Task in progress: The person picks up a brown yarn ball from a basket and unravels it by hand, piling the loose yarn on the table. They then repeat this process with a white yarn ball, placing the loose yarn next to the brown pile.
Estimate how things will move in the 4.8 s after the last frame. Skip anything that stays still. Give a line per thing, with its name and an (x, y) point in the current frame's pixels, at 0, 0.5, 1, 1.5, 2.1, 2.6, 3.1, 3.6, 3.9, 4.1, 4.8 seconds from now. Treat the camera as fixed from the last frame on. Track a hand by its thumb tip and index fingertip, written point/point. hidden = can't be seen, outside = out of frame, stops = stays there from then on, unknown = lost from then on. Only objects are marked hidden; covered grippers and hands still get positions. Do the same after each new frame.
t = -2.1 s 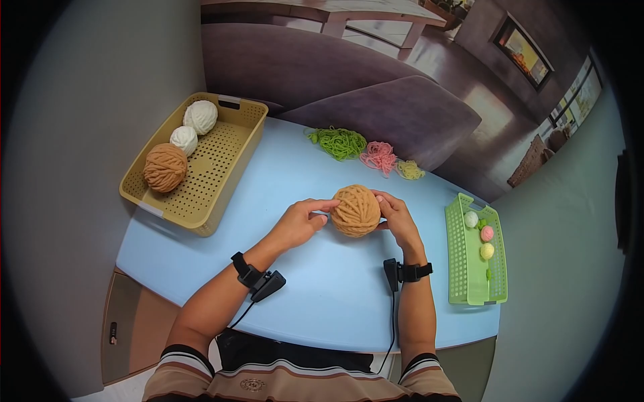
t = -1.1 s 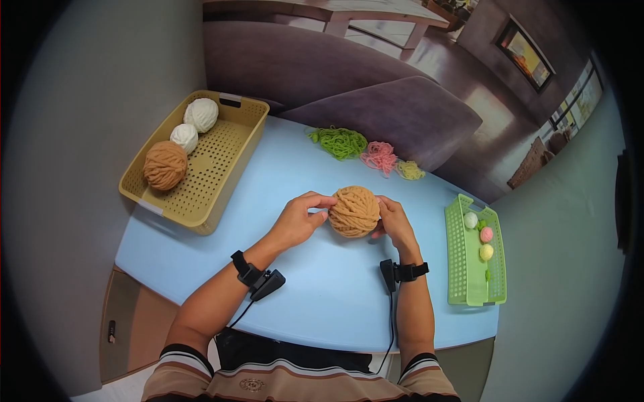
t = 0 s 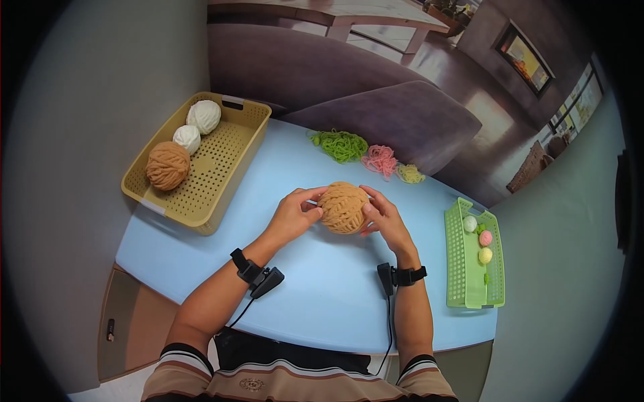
light brown yarn ball: (343, 208) (339, 213) (344, 212) (349, 211) (344, 215) (345, 217) (348, 213) (346, 217) (350, 222) (351, 223) (349, 218)
left hand: (320, 210)/(328, 189) (319, 204)/(324, 191) (322, 210)/(328, 193) (321, 213)/(327, 198) (326, 208)/(328, 197) (325, 207)/(326, 197) (329, 213)/(332, 195) (325, 209)/(330, 196) (330, 219)/(331, 202) (336, 226)/(337, 205) (330, 218)/(334, 200)
right hand: (365, 202)/(360, 189) (361, 205)/(357, 199) (366, 202)/(358, 200) (371, 200)/(370, 190) (368, 200)/(355, 200) (369, 203)/(365, 192) (358, 215)/(361, 194) (363, 214)/(360, 198) (371, 225)/(368, 207) (372, 227)/(371, 209) (373, 211)/(367, 198)

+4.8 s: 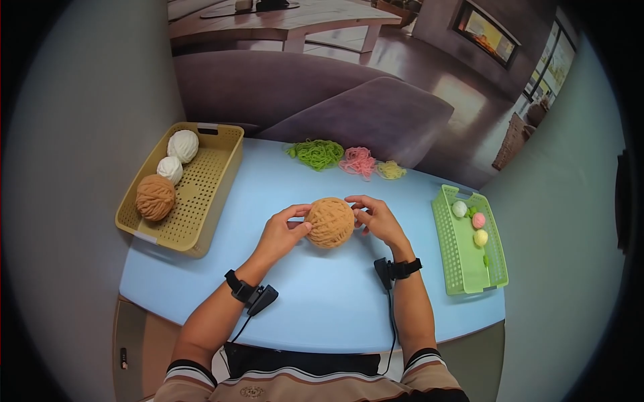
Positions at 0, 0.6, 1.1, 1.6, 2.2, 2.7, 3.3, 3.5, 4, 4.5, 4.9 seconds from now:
light brown yarn ball: (330, 223) (328, 222) (314, 218) (311, 218) (319, 216) (321, 215) (319, 211) (321, 200) (319, 205) stops
left hand: (310, 226)/(312, 208) (309, 231)/(306, 205) (312, 221)/(302, 195) (312, 224)/(295, 202) (300, 220)/(304, 201) (300, 219)/(298, 205) (300, 222)/(300, 197) (300, 212)/(298, 189) (305, 215)/(296, 187) (305, 213)/(294, 185) (309, 215)/(296, 182)
right hand: (352, 212)/(346, 201) (346, 231)/(343, 198) (337, 225)/(333, 209) (333, 221)/(336, 218) (337, 217)/(337, 196) (330, 228)/(332, 192) (336, 226)/(335, 193) (345, 211)/(346, 179) (338, 213)/(339, 182) (331, 226)/(337, 180) (330, 227)/(337, 181)

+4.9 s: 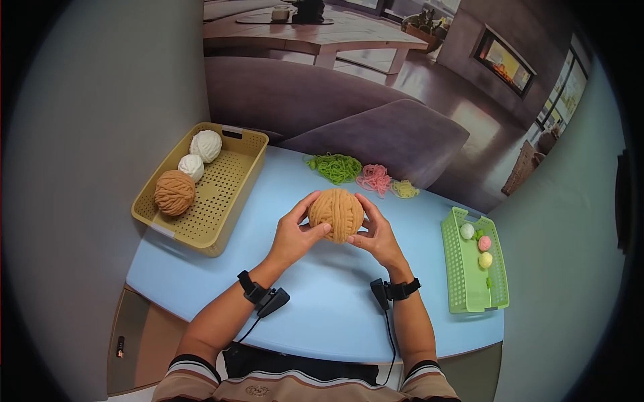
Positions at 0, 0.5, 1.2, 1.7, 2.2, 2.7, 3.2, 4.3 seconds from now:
right hand: (347, 239)/(357, 195) (350, 237)/(357, 196) (357, 229)/(360, 196) (355, 231)/(361, 192) (347, 236)/(358, 192) (338, 241)/(348, 197) (341, 242)/(352, 194) (348, 231)/(362, 191)

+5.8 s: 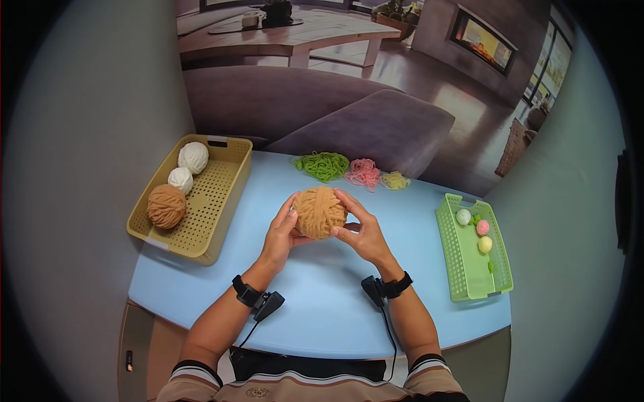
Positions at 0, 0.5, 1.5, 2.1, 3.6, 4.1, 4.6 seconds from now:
left hand: (293, 209)/(299, 195) (296, 219)/(299, 193) (316, 236)/(299, 190) (311, 237)/(296, 186) (300, 231)/(304, 192) (308, 228)/(301, 190) (305, 228)/(297, 189)

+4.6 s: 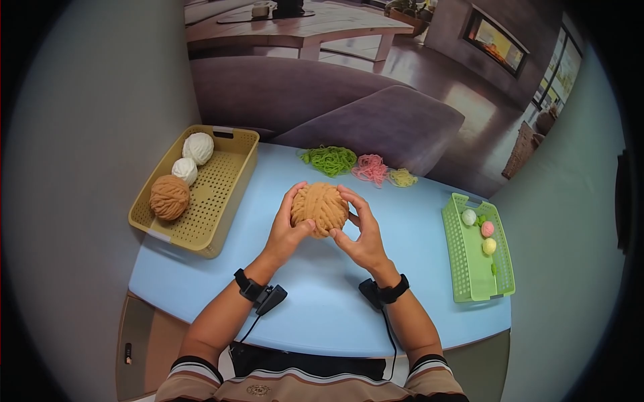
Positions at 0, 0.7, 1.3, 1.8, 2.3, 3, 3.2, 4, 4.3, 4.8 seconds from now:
light brown yarn ball: (320, 210) (326, 215) (323, 217) (322, 226) stops
left hand: (312, 223)/(305, 183) (320, 236)/(317, 191) (321, 231)/(311, 192) (310, 228)/(312, 207) (307, 228)/(313, 198) (311, 230)/(318, 202) (312, 227)/(314, 200) (313, 223)/(317, 201) (312, 222)/(316, 202) (318, 226)/(314, 201)
right hand: (333, 231)/(342, 193) (335, 231)/(341, 201) (326, 231)/(337, 201) (326, 240)/(328, 214) (327, 237)/(329, 229) (329, 239)/(333, 237) (330, 235)/(334, 235) (326, 239)/(331, 237) (331, 241)/(334, 239) (333, 232)/(334, 226)

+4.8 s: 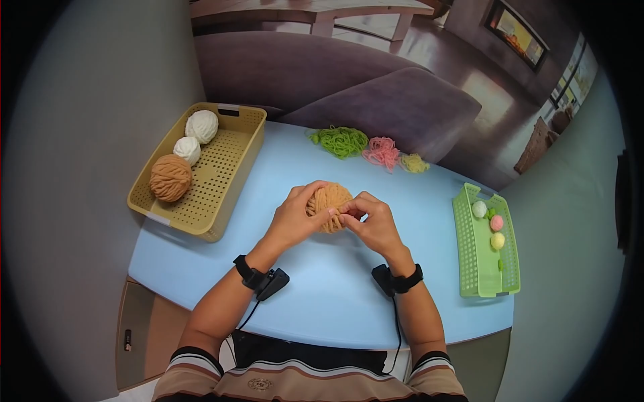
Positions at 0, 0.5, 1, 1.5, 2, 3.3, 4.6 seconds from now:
light brown yarn ball: (329, 207) (331, 208) (335, 209) (337, 209) (342, 206) (334, 194) (329, 211)
left hand: (327, 211)/(324, 184) (326, 219)/(326, 186) (328, 219)/(325, 183) (321, 208)/(323, 191) (323, 205)/(322, 189) (323, 197)/(317, 172) (324, 217)/(322, 206)
right hand: (342, 218)/(344, 212) (343, 216)/(345, 214) (347, 212)/(353, 209) (358, 201)/(358, 199) (364, 196)/(355, 199) (352, 213)/(357, 180) (339, 218)/(345, 194)

